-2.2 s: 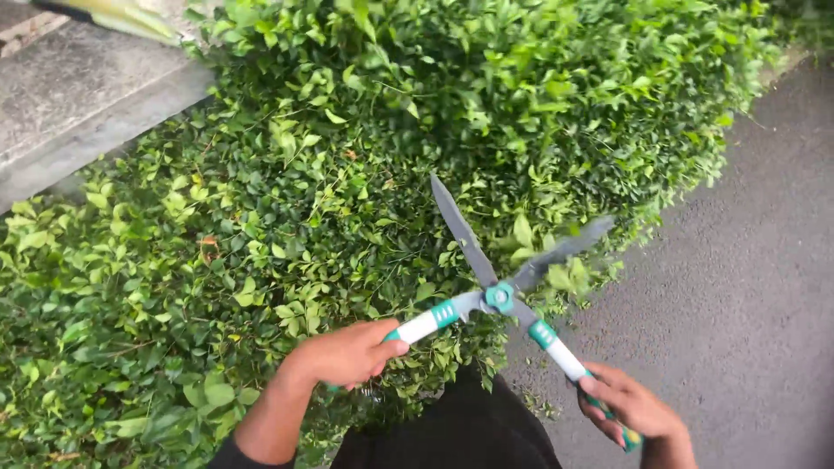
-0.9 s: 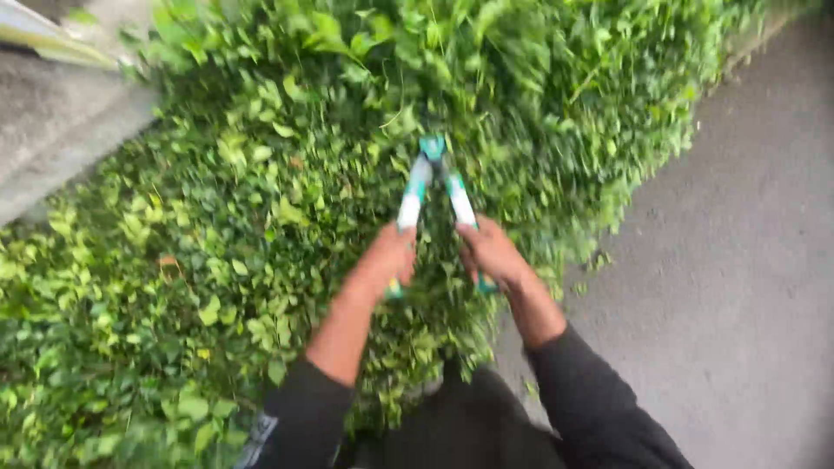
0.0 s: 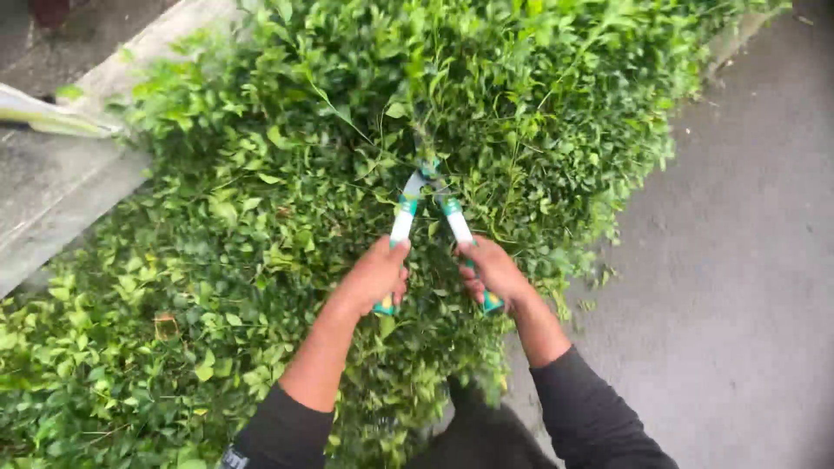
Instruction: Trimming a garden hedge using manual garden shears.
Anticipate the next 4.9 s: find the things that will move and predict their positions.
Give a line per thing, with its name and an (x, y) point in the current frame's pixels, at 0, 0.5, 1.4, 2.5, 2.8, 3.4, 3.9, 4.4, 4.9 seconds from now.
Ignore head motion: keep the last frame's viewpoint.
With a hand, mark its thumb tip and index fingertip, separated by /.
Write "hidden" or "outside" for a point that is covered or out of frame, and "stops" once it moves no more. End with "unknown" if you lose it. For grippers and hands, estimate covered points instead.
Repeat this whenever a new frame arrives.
teal and white hedge shears: (427, 169) (434, 171) (562, 244) (564, 276) (436, 251) (446, 171) (582, 317) (491, 325) (496, 426)
left hand: (399, 221)/(400, 231) (374, 231)/(374, 243) (506, 318)/(488, 311) (498, 341)/(483, 335) (394, 350)/(397, 342) (431, 272)/(425, 270) (522, 395)/(515, 372) (439, 391)/(429, 381) outside
right hand: (455, 223)/(455, 232) (491, 233)/(488, 244) (547, 335)/(539, 352) (546, 354)/(532, 372) (508, 329)/(498, 330) (490, 257)/(484, 257) (514, 366)/(506, 368) (499, 410)/(509, 417) outside

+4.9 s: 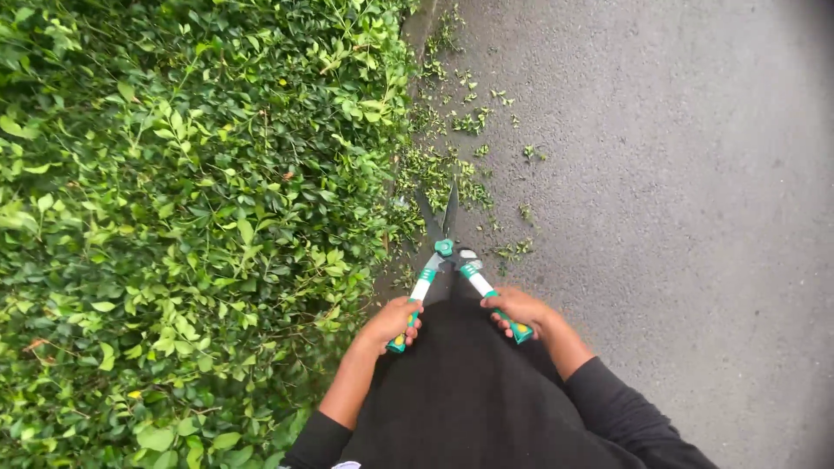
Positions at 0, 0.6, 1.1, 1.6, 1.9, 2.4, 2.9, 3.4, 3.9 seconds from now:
teal and white hedge shears: (444, 249) (500, 240) (429, 113) (379, 95) (346, 53) (344, 62) (315, 49) (327, 42) (324, 31)
left hand: (420, 303)/(419, 309) (468, 291)/(466, 302) (431, 192)/(440, 206) (405, 178)/(415, 190) (397, 131)/(407, 138) (416, 125)/(433, 132) (406, 100)/(424, 103) (377, 114)/(392, 123) (357, 127)/(372, 139)
right hand: (483, 301)/(489, 302) (537, 307)/(535, 307) (503, 156)/(500, 160) (468, 83)/(467, 90) (436, 64)/(437, 74) (437, 34)/(438, 44) (419, 41)/(426, 47) (404, 14)/(412, 24) outside

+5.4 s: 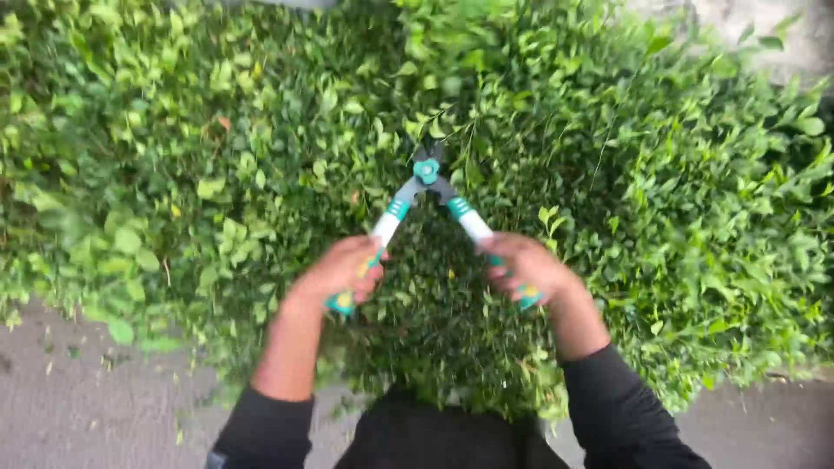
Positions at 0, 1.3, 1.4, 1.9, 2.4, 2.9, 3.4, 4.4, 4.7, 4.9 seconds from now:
teal and white hedge shears: (426, 173) (446, 252) (470, 256) (492, 196) (505, 176) (495, 181) (459, 237) (455, 143) (461, 132) (447, 100)
left hand: (387, 240)/(390, 255) (389, 323)/(387, 326) (395, 321)/(394, 321) (457, 260)/(451, 271) (459, 231)/(459, 244) (444, 218)/(441, 235) (365, 286)/(368, 297) (415, 206)/(413, 218) (391, 185)/(393, 200) (417, 173)/(416, 185)
right hand: (470, 233)/(468, 242) (506, 326)/(499, 327) (540, 340)/(528, 339) (526, 273)/(517, 282) (533, 253)/(529, 264) (537, 237)/(528, 248) (554, 293)/(541, 305) (500, 211)/(492, 215) (533, 191)/(521, 202) (486, 173)/(477, 182)

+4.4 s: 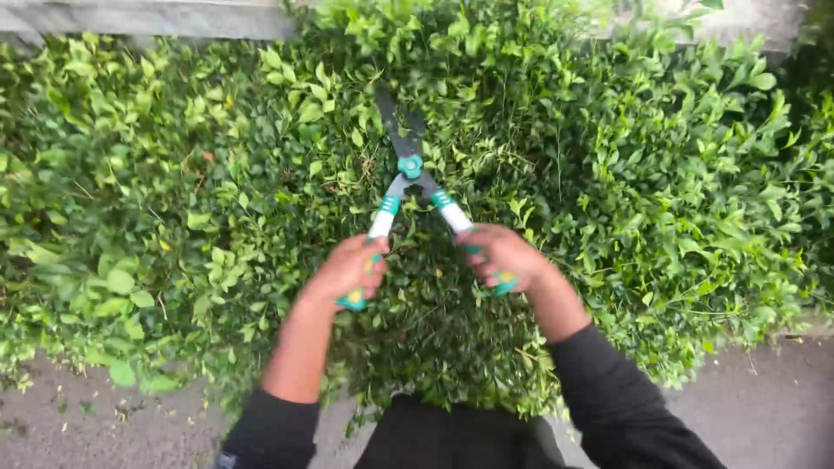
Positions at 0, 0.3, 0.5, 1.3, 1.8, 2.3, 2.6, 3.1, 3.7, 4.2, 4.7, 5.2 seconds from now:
teal and white hedge shears: (410, 168) (415, 157) (398, 128) (404, 155) (397, 148) (399, 154) (445, 148) (384, 129) (89, 270) (326, 171) (257, 129) (168, 166)
left hand: (380, 234)/(381, 245) (355, 217)/(361, 230) (380, 201)/(382, 212) (341, 214)/(348, 226) (370, 223)/(372, 231) (378, 221)/(381, 227) (413, 220)/(405, 230) (378, 194)/(379, 201) (225, 355)/(236, 349) (330, 265)/(333, 272) (264, 196)/(271, 202) (204, 282)/(223, 279)
right hand: (463, 228)/(458, 232) (493, 203)/(485, 216) (447, 192)/(440, 202) (487, 196)/(479, 210) (430, 216)/(429, 223) (452, 221)/(450, 225) (526, 206)/(526, 212) (452, 155)/(464, 162) (258, 251)/(268, 225) (417, 200)/(428, 205) (327, 147)/(339, 155) (289, 204)/(293, 196)

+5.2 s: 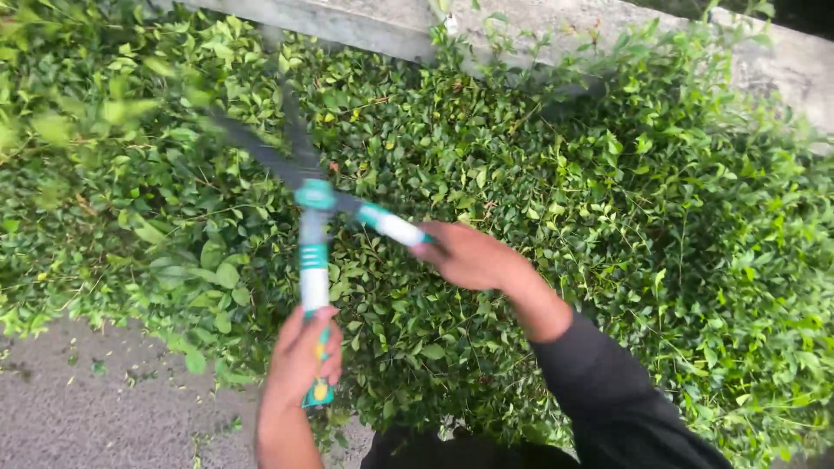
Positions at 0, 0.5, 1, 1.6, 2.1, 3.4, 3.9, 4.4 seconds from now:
teal and white hedge shears: (314, 197) (517, 164) (502, 157) (494, 184) (516, 153) (532, 152) (524, 156) (521, 152)
left hand: (316, 309)/(330, 307) (461, 197)/(462, 211) (458, 195)/(457, 207) (429, 234)/(431, 244) (454, 185)/(454, 199) (473, 184)/(472, 198) (470, 181)/(469, 195) (475, 186)/(474, 201)
right hand: (417, 253)/(416, 243) (580, 222)/(566, 228) (539, 216)/(530, 218) (561, 247)/(551, 246) (579, 213)/(567, 222) (588, 205)/(569, 216) (567, 211)/(553, 220) (556, 207)/(545, 216)

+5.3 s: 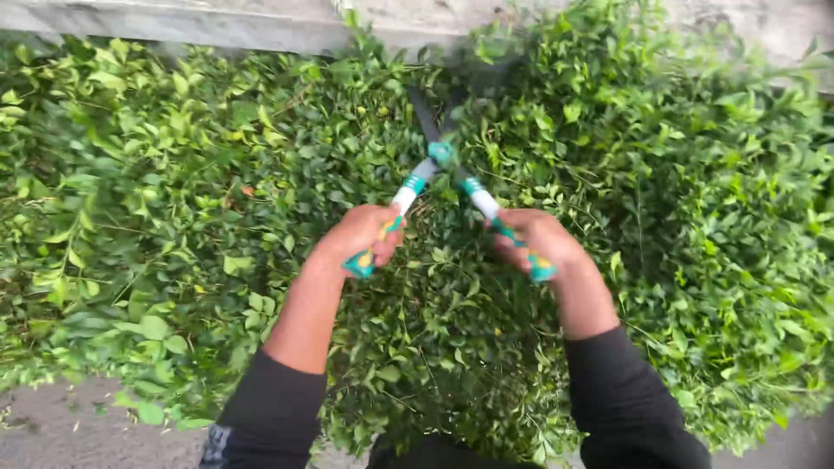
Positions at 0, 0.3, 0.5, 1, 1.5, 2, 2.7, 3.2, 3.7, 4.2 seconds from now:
teal and white hedge shears: (440, 155) (448, 158) (445, 133) (440, 139) (440, 176) (323, 192) (375, 147) (391, 166) (214, 273) (345, 170)
left hand: (407, 206)/(410, 220) (415, 213)/(419, 230) (401, 191)/(405, 207) (412, 208)/(417, 224) (400, 222)/(402, 237) (296, 295)/(309, 307) (342, 204)/(343, 218) (366, 232)/(370, 246) (258, 370)/(279, 370) (331, 243)/(332, 246)
right hand: (487, 211)/(476, 221) (498, 217)/(488, 232) (507, 192)/(498, 207) (477, 214)/(468, 226) (492, 227)/(487, 242) (414, 249)/(410, 259) (409, 205)/(405, 218) (438, 231)/(431, 245) (334, 309)/(341, 304) (416, 219)/(407, 233)

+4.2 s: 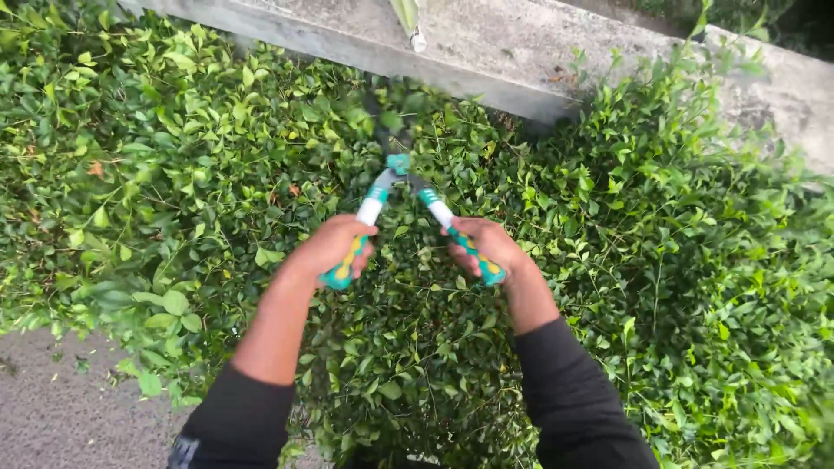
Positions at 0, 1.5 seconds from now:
teal and white hedge shears: (397, 165) (451, 152)
left hand: (373, 232)/(372, 235) (407, 195)/(407, 202)
right hand: (456, 223)/(445, 235) (489, 205)/(478, 217)

